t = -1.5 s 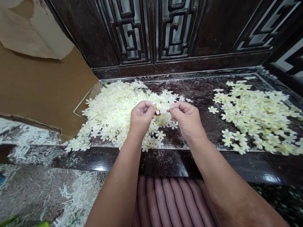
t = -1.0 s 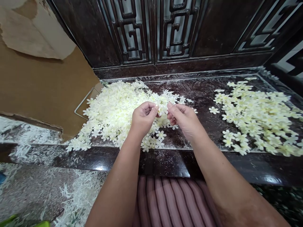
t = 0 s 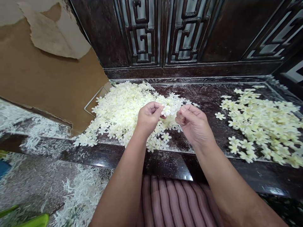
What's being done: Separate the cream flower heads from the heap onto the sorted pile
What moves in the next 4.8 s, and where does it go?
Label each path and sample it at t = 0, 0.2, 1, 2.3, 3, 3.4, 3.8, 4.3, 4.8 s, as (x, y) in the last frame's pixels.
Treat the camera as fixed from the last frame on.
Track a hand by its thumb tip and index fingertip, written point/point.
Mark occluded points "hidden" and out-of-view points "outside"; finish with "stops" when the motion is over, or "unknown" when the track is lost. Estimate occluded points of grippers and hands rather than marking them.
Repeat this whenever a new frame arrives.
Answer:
small stack of cream flower heads: (167, 111) (167, 111) (173, 113) (170, 112) (166, 111) (169, 114) (171, 115) stops
single cream flower head: hidden hidden hidden (173, 112) (185, 111) (201, 115) stops
left hand: (164, 108)/(164, 110) (163, 108)/(163, 111) (170, 113)/(169, 116) (167, 112)/(167, 114) (160, 111)/(160, 114) (167, 111)/(170, 114) (169, 115)/(173, 114) stops
right hand: (179, 108)/(182, 115) (180, 108)/(184, 116) (175, 110)/(176, 116) (176, 112)/(177, 117) (187, 108)/(189, 106) (170, 116)/(170, 118) (171, 115)/(170, 118) (169, 114)/(173, 119) (170, 115)/(174, 118)

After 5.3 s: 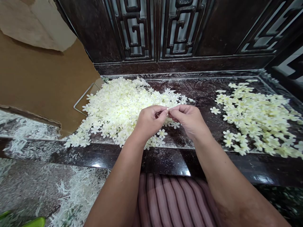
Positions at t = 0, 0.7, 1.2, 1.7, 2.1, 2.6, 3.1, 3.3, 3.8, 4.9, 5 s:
small stack of cream flower heads: (168, 111) (155, 105) (166, 110) (168, 111) (168, 111) (167, 111) (168, 111) (167, 110) (167, 110) (161, 106) (165, 108)
left hand: (168, 112)/(171, 113) (151, 105)/(153, 106) (165, 111)/(168, 112) (165, 111)/(170, 112) (165, 111)/(169, 112) (164, 112)/(168, 112) (166, 111)/(169, 113) (167, 112)/(168, 114) (166, 112)/(168, 114) (158, 106)/(158, 108) (162, 109)/(163, 110)
right hand: (168, 112)/(169, 114) (178, 104)/(181, 108) (167, 110)/(167, 112) (167, 109)/(169, 112) (167, 110)/(169, 112) (166, 110)/(169, 112) (166, 110)/(170, 112) (166, 111)/(169, 113) (165, 111)/(168, 112) (174, 105)/(176, 107) (166, 107)/(168, 111)

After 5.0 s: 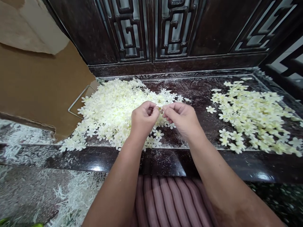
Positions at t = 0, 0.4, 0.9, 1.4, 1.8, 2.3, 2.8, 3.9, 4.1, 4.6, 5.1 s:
left hand: (157, 109)/(158, 111) (156, 109)/(156, 110) (162, 111)/(166, 108) (161, 111)/(166, 106) (162, 111)/(167, 106) (162, 111)/(167, 106) (161, 112)/(167, 107) (164, 109)/(166, 106) (164, 109)/(164, 107) stops
right hand: (161, 108)/(163, 112) (167, 111)/(170, 112) (163, 107)/(164, 113) (162, 108)/(164, 111) (162, 108)/(165, 111) (163, 109)/(164, 111) (162, 109)/(165, 111) (167, 112)/(168, 112) (165, 112)/(165, 112) (163, 110)/(163, 112) (163, 111)/(164, 113)

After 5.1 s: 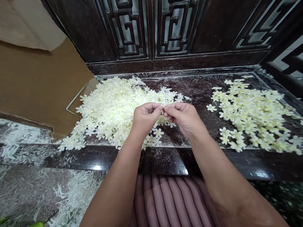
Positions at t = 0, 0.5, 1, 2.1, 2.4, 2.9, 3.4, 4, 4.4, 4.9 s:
small stack of cream flower heads: (163, 108) (165, 109) (159, 107) (160, 107) (159, 106) (163, 109) (152, 105) (161, 109) (163, 110) (164, 110)
left hand: (162, 108)/(164, 107) (163, 110)/(165, 110) (156, 106)/(157, 107) (155, 105)/(158, 107) (155, 107)/(157, 108) (161, 109)/(164, 110) (148, 104)/(149, 105) (160, 109)/(162, 109) (161, 111)/(166, 108) (162, 111)/(167, 109)
right hand: (163, 109)/(164, 111) (165, 112)/(168, 113) (170, 110)/(172, 110) (174, 109)/(178, 109) (166, 105)/(171, 109) (160, 109)/(163, 112) (171, 106)/(172, 109) (161, 109)/(161, 114) (160, 109)/(164, 113) (162, 109)/(164, 113)

